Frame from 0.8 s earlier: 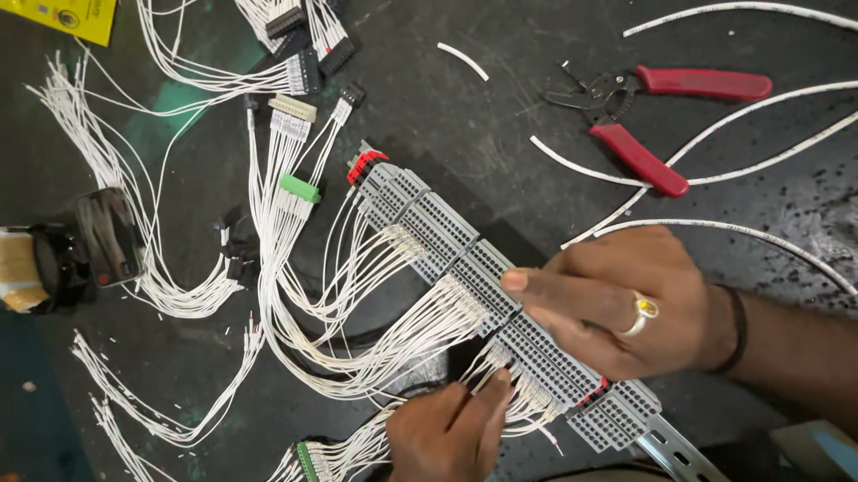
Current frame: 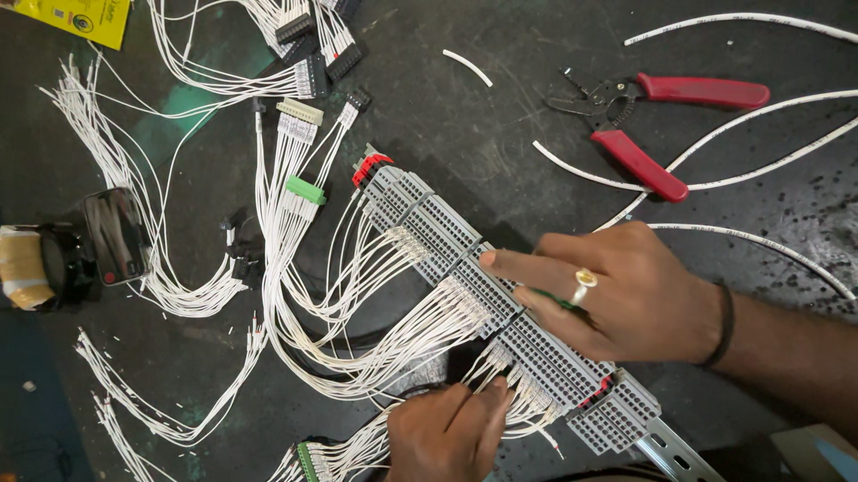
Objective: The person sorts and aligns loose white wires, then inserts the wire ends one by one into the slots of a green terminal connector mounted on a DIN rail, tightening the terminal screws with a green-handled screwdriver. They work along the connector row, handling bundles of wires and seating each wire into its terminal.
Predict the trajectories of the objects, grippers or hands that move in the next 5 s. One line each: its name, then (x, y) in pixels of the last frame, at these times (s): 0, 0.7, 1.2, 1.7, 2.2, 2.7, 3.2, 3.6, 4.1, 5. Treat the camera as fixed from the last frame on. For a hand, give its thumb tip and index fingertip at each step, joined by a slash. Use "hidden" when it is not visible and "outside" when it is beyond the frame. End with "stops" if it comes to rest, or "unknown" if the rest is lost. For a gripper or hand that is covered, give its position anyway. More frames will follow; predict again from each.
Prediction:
green-handled screwdriver: (560, 303) (563, 290) stops
left hand: (504, 398)/(495, 389) (498, 413)/(506, 385) (503, 446)/(521, 421) (540, 461)/(544, 440) (551, 459)/(557, 438) (555, 474)/(542, 472) (560, 463)/(549, 466) (553, 461)/(552, 462) (553, 464)/(559, 461) (540, 454)/(512, 443)
right hand: (523, 296)/(492, 255) (526, 290)/(510, 255) (538, 292)/(534, 261) (535, 291)/(530, 262) (528, 288)/(522, 262) (532, 395)/(530, 375) (548, 411)/(555, 392) (548, 411)/(560, 391) (550, 409)/(563, 391) (548, 470)/(553, 436)

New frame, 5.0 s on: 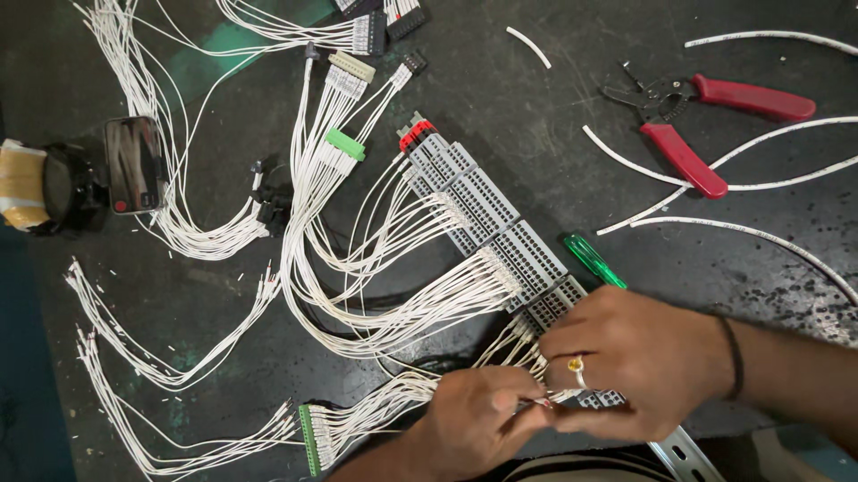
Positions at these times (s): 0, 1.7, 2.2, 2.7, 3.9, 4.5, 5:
long green connector with white wire bundle: (319, 438) (319, 438) (319, 438) (319, 438) (325, 445) (324, 456) outside
left hand: (554, 414)/(532, 398) (578, 375)/(586, 344) (596, 325)/(606, 279) (604, 382)/(597, 350) (291, 474)/(289, 466) outside outside

